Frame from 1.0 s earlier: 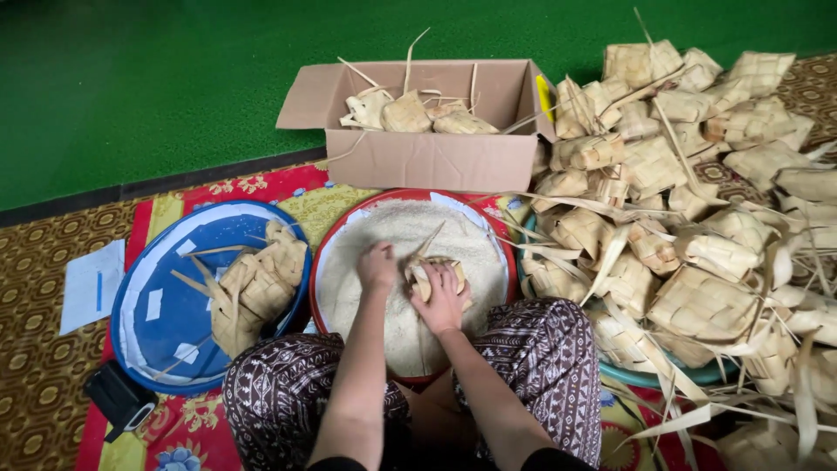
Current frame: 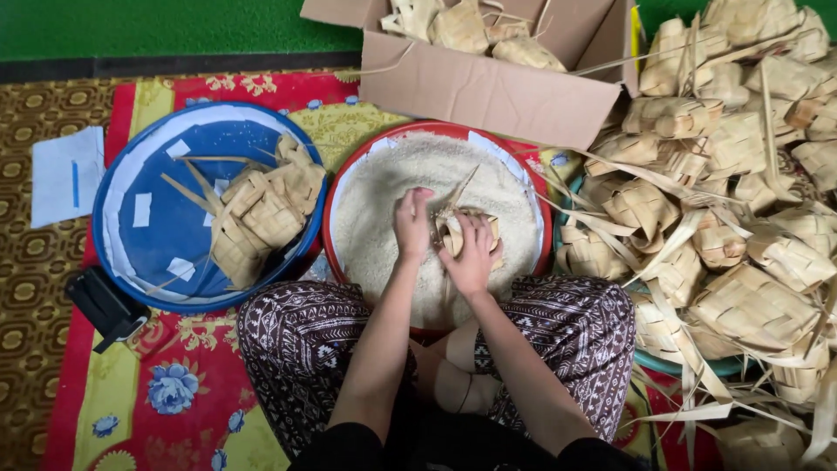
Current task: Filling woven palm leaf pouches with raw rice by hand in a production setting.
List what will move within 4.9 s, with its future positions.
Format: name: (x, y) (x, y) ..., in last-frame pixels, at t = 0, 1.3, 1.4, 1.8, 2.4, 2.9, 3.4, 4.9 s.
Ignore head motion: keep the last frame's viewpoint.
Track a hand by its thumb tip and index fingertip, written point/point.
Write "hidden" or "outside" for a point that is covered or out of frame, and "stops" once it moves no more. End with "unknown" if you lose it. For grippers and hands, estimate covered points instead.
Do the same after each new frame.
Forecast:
left hand: (420, 189)/(430, 192) (390, 210)/(396, 216) (384, 227)/(399, 227) (386, 208)/(406, 202) (431, 195)/(446, 199) (410, 205)/(429, 207) (395, 194)/(420, 197) (452, 201)/(466, 205)

